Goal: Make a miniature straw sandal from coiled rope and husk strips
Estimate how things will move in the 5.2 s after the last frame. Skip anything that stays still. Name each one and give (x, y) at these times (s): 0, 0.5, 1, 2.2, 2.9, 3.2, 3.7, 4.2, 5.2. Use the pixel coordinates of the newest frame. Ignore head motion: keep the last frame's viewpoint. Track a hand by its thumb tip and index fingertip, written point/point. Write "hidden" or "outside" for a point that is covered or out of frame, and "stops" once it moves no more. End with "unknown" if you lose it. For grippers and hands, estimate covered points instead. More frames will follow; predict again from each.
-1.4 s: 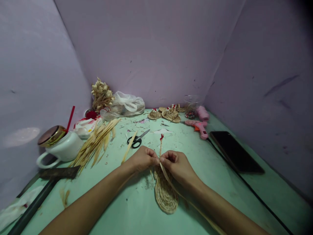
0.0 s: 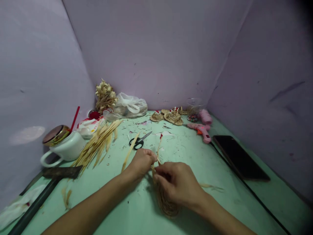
long pale husk strip: (155, 173) (160, 184) (159, 183) (167, 168) (153, 184) (157, 182) (156, 177) (159, 194) (164, 165)
left hand: (157, 161)/(156, 162) (164, 158)/(161, 164) (163, 156)/(159, 163) (166, 171)/(169, 171) (162, 166)/(162, 170) (163, 163)/(162, 166) (158, 163)/(159, 164) (159, 162)/(159, 163) (161, 172)/(163, 174)
right hand: (160, 172)/(159, 177) (158, 160)/(161, 167) (159, 161)/(158, 164) (164, 159)/(168, 164) (160, 162)/(164, 165) (164, 161)/(165, 167) (161, 169)/(159, 176) (165, 160)/(163, 165) (163, 162)/(165, 164)

